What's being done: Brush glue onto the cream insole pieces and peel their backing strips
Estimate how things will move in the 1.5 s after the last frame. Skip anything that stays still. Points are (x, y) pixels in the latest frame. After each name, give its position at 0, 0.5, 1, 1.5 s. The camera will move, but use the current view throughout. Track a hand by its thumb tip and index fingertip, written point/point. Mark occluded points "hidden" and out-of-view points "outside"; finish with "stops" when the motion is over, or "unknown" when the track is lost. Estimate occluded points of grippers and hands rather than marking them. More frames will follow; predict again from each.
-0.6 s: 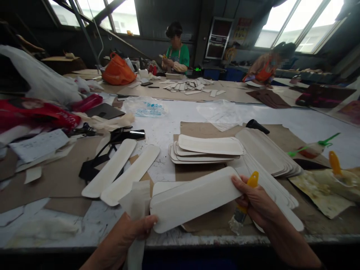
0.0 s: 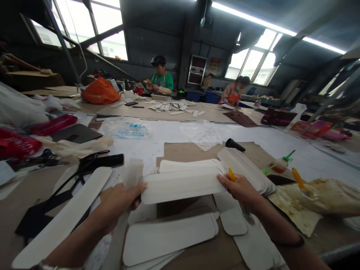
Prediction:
yellow-handled glue brush: (234, 180) (220, 167) (235, 165) (186, 228)
bundle of translucent backing strips: (128, 187) (141, 182) (134, 179) (112, 252)
cream insole piece: (183, 185) (187, 171) stops
left hand: (150, 182)/(137, 201) (163, 168)/(155, 176) (151, 166)/(145, 176) (131, 245)/outside
right hand: (217, 174)/(227, 186) (215, 166)/(221, 171) (229, 162)/(231, 170) (193, 206)/(183, 222)

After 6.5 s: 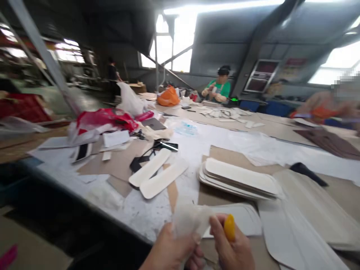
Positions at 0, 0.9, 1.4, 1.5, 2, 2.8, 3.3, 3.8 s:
yellow-handled glue brush: (229, 231) (247, 252) (218, 221) (211, 217) (196, 214) (240, 232) (251, 228) (250, 229)
bundle of translucent backing strips: (188, 221) (205, 249) (166, 220) (163, 217) (170, 211) (168, 203) stops
cream insole piece: (233, 220) (233, 220) (233, 220) (209, 212) (215, 212) (210, 219) (210, 225) (211, 222)
single translucent backing strip: hidden (226, 240) (210, 229) (211, 229) (212, 225) (208, 226) stops
left hand: (208, 233)/(207, 241) (218, 253)/(213, 268) unknown
right hand: (215, 222)/(211, 230) (238, 219)/(234, 226) (210, 226)/(221, 235) (204, 224)/(213, 229) (194, 219)/(197, 224) (235, 233)/(236, 240) (249, 230)/(250, 234) (247, 228)/(250, 235)

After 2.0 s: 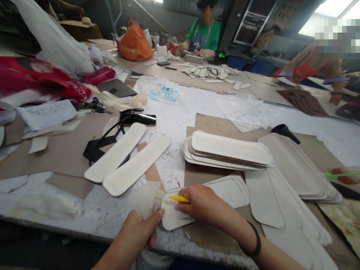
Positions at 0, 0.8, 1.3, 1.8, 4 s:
yellow-handled glue brush: (181, 199) (229, 209) (237, 197) (236, 197) (301, 207)
bundle of translucent backing strips: (146, 206) (142, 199) (142, 197) (146, 198) (160, 156)
cream insole piece: (204, 201) (194, 208) (192, 212) (195, 209) (222, 179)
single translucent backing strip: (200, 208) (195, 212) (194, 211) (196, 209) (223, 179)
left hand: (165, 207)/(159, 228) (165, 207)/(149, 234) (164, 207)/(150, 235) (165, 209)/(154, 230) (179, 167)/(166, 186)
right hand: (179, 206)/(182, 208) (224, 211)/(225, 216) (236, 200)/(235, 203) (234, 198)/(235, 202) (279, 173)/(280, 188)

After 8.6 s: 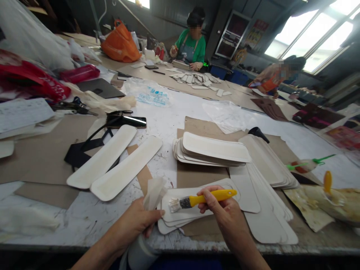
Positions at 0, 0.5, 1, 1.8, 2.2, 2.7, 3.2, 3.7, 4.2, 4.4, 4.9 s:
yellow-handled glue brush: (201, 200) (245, 198) (222, 205) (267, 207) (282, 220) (221, 220) (234, 238) (197, 192) (181, 189) (178, 190) (225, 198)
bundle of translucent backing strips: (153, 199) (154, 199) (154, 200) (152, 199) (140, 199) (176, 218) (202, 249) (142, 220) (152, 194) stops
cream insole piece: (197, 203) (197, 204) (198, 205) (201, 206) (208, 205) (208, 205) (208, 205) (199, 203) (196, 200) (197, 200) (196, 203)
single translucent backing strip: hidden hidden hidden hidden hidden (198, 209) (217, 218) (216, 219) (202, 210) (203, 210) (201, 206)
right hand: (206, 190)/(201, 194) (240, 192)/(238, 194) (221, 197)/(217, 200) (264, 202)/(260, 202) (270, 208)/(261, 215) (201, 212)/(206, 224) (223, 209)/(214, 213) (190, 205)/(201, 208) (178, 203)/(185, 202) (178, 203)/(182, 203) (220, 204)/(222, 209)

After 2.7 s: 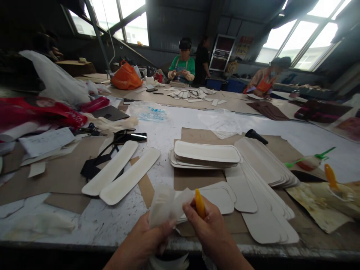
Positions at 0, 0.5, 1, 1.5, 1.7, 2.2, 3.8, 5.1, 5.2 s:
yellow-handled glue brush: (201, 210) (214, 225) (186, 191) (175, 191) (174, 193) (216, 198) (231, 192) (255, 156) (248, 145)
bundle of translucent backing strips: (163, 210) (188, 239) (139, 217) (148, 196) (149, 194) (149, 195) (150, 199) (164, 142) (170, 137)
cream insole piece: (208, 201) (208, 201) (188, 200) (188, 200) (188, 200) (187, 203) (188, 203) (202, 153) (203, 150)
single translucent backing strip: (183, 202) (202, 211) (202, 213) (194, 209) (194, 209) (192, 205) (188, 204) (203, 153) (203, 149)
left hand: (179, 218)/(174, 230) (194, 244)/(192, 268) (153, 215)/(147, 237) (160, 197)/(148, 221) (163, 197)/(154, 215) (163, 201)/(150, 215) (163, 205)/(150, 219) (179, 149)/(169, 159) (182, 144)/(173, 152)
right hand: (184, 203)/(189, 214) (203, 200)/(200, 207) (180, 203)/(189, 205) (172, 204)/(179, 202) (172, 204)/(177, 205) (212, 204)/(215, 209) (229, 193)/(228, 198) (237, 147)/(244, 157) (236, 146)/(243, 153)

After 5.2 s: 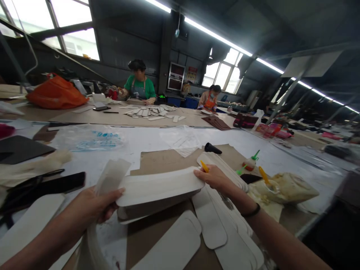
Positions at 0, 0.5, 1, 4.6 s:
yellow-handled glue brush: (205, 168) (206, 167) outside (183, 267)
bundle of translucent backing strips: (108, 186) (102, 190) outside hidden
cream insole piece: (172, 249) (172, 249) outside outside
left hand: (128, 191)/(114, 209) (118, 200)/(97, 218) outside unknown
right hand: (195, 171)/(203, 177) (200, 169)/(202, 176) (174, 236)/(165, 260) outside

